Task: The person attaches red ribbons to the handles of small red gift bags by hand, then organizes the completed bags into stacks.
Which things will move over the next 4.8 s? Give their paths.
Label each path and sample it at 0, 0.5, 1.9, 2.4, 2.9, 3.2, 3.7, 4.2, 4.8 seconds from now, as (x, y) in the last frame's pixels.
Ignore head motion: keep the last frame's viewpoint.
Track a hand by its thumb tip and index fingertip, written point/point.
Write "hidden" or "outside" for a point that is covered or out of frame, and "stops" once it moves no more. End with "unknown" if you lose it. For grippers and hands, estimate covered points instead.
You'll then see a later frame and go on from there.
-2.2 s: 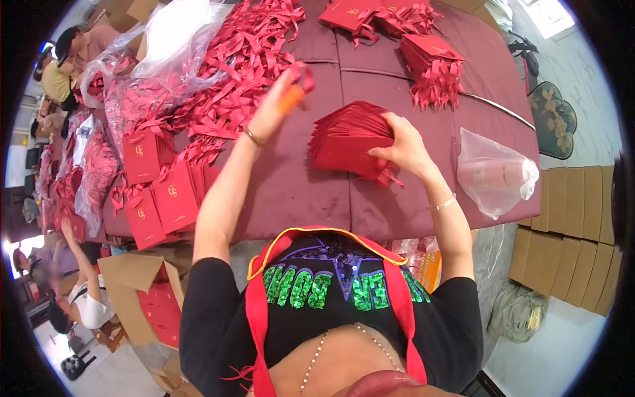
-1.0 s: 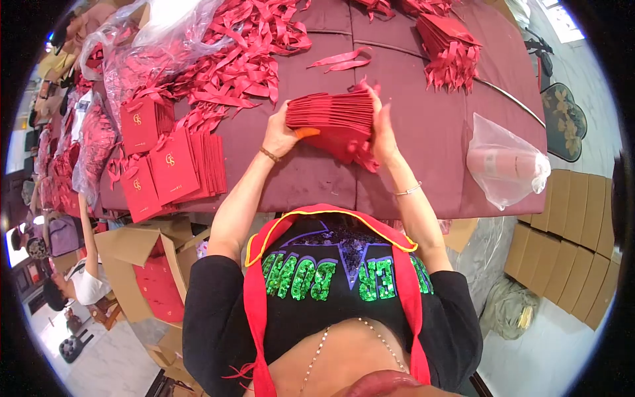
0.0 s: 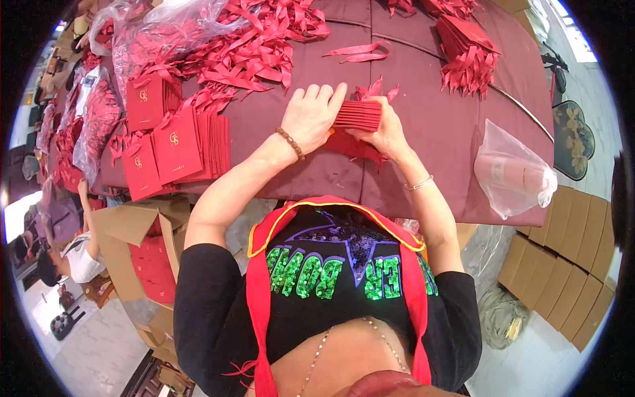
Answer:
stack of red gift bags: (347, 122) (355, 127) (371, 134) (364, 154) (340, 142) (332, 135) (315, 156) (319, 171) (307, 166)
left hand: (328, 122)/(342, 88) (326, 130)/(335, 106) (340, 136)/(327, 107) (334, 162)/(327, 128) (319, 157)/(323, 122) (309, 146)/(315, 115) (298, 148)/(301, 121) (301, 165)/(309, 143) (302, 164)/(304, 130)
right hand: (349, 133)/(365, 103) (341, 148)/(361, 85) (371, 149)/(388, 130) (358, 175)/(354, 136) (343, 158)/(342, 137) (323, 142)/(319, 121) (363, 124)/(362, 102) (352, 150)/(338, 143) (337, 168)/(331, 145)

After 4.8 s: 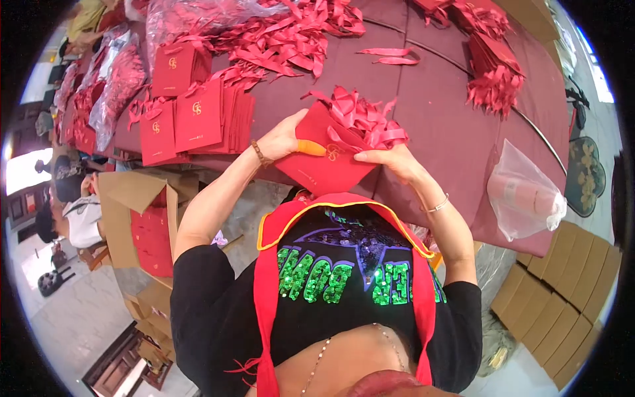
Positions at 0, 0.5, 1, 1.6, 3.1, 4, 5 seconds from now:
stack of red gift bags: (332, 147) (293, 118) (300, 114) (287, 106) (283, 101) stops
stack of red gift bags: (494, 71) (494, 71) (494, 71) (494, 71) (493, 69) (484, 77) (432, 117)
loose red ribbon: (392, 56) (392, 56) (392, 56) (392, 56) (392, 56) outside hidden
left hand: (324, 150)/(330, 118) (280, 100)/(284, 87) (284, 101)/(291, 91) (277, 91)/(266, 79) (360, 71)/(364, 57) (320, 11)/outside (430, 129)/(414, 59)
right hand: (358, 159)/(355, 136) (328, 93)/(335, 85) (315, 108)/(332, 88) (299, 112)/(324, 86) (522, 64)/(528, 65) (500, 72)/(498, 76) (456, 137)/(462, 104)

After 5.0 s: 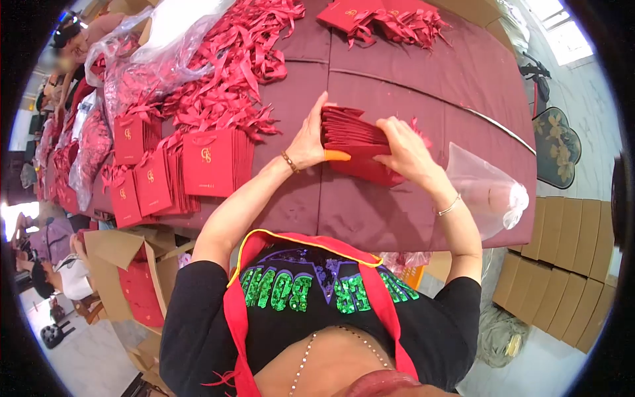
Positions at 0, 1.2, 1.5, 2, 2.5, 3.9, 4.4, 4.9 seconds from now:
stack of red gift bags: (359, 144) (347, 176) (348, 175) (348, 172) (348, 173) (364, 184) (365, 186) (354, 178)
left hand: (349, 160)/(322, 93) (334, 177)/(329, 136) (327, 193)/(323, 133) (278, 107)/(283, 106) (295, 111)/(298, 102) (341, 184)/(346, 157) (340, 186)/(352, 159) (331, 180)/(341, 155)
right hand: (380, 160)/(377, 125) (349, 213)/(385, 153) (358, 186)/(386, 153) (358, 185)/(382, 153) (358, 185)/(382, 153) (366, 192)/(386, 145) (397, 162)/(388, 133) (344, 191)/(360, 150)

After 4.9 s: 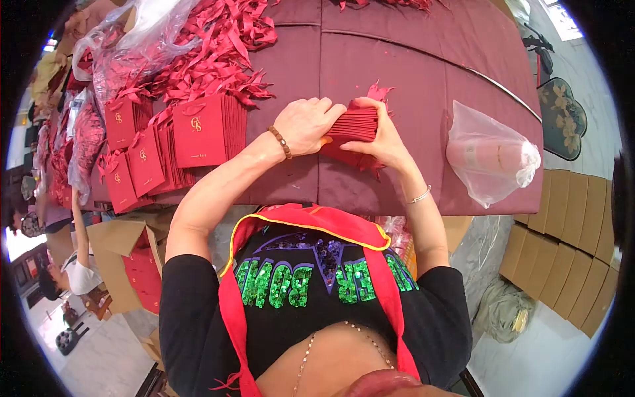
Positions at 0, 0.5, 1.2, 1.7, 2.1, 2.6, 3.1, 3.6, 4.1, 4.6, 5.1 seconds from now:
stack of red gift bags: (353, 131) (357, 134) (355, 125) (349, 103) (336, 100) (328, 108) (330, 122) (337, 132) (373, 157) (396, 96) (427, 97)
left hand: (328, 137)/(338, 110) (329, 139)/(334, 117) (326, 132)/(332, 110) (327, 119)/(316, 89) (309, 122)/(301, 89) (298, 129)/(293, 91) (301, 139)/(299, 106) (323, 143)/(314, 111) (375, 144)/(375, 135) (393, 78)/(400, 84) (423, 90)/(420, 87)
right hand: (344, 147)/(359, 104) (344, 153)/(366, 97) (346, 137)/(367, 103) (352, 146)/(356, 118) (352, 139)/(356, 112) (354, 137)/(351, 108) (347, 130)/(337, 114) (361, 141)/(355, 119) (404, 141)/(394, 136) (447, 98)/(427, 93) (431, 118)/(445, 110)

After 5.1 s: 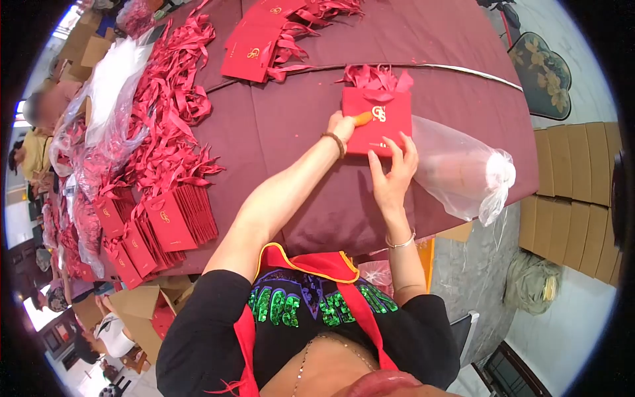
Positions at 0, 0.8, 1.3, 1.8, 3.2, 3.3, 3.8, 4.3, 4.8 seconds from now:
loose bunch of red gift bags: (273, 35) (273, 35) (265, 24) (255, 20) (283, 44) (275, 38) (259, 67) (256, 150) (246, 199)
left hand: (367, 114)/(365, 110) (358, 133)/(349, 136) (252, 58)/(227, 46) (247, 43)/(230, 26) (253, 50)/(254, 37) (253, 50)/(252, 35) (250, 86)/(245, 67) (240, 155)/(234, 124) (239, 198)/(253, 170)
right hand: (373, 155)/(388, 138) (369, 130)/(373, 119) (326, 118)/(334, 98) (256, 47)/(295, 25) outside/(330, 8) (309, 0)/(305, 21) (272, 45)/(279, 30) (282, 78)/(297, 55) (306, 199)/(309, 184)

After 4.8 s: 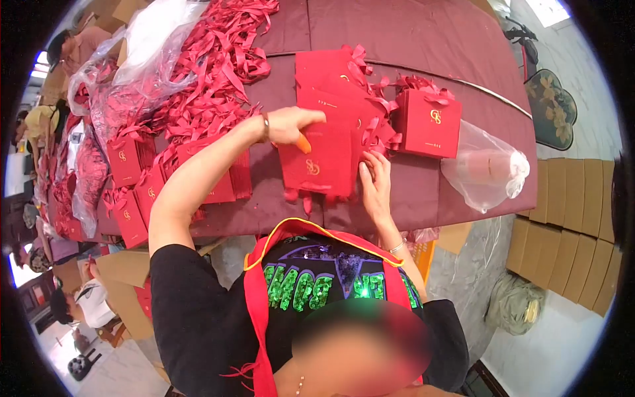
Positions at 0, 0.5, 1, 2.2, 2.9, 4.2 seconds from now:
loose bunch of red gift bags: (325, 147) (317, 149) (319, 158) (340, 167) (338, 194) (331, 116)
left hand: (301, 152)/(319, 130) (299, 138)/(327, 100) (302, 150)/(319, 128) (316, 177)/(318, 138) (320, 194)/(310, 158) (325, 122)/(304, 111)
right hand: (361, 167)/(364, 155) (317, 189)/(322, 172) (329, 180)/(342, 166) (399, 165)/(380, 152) (377, 162)/(360, 153) (366, 102)/(366, 100)

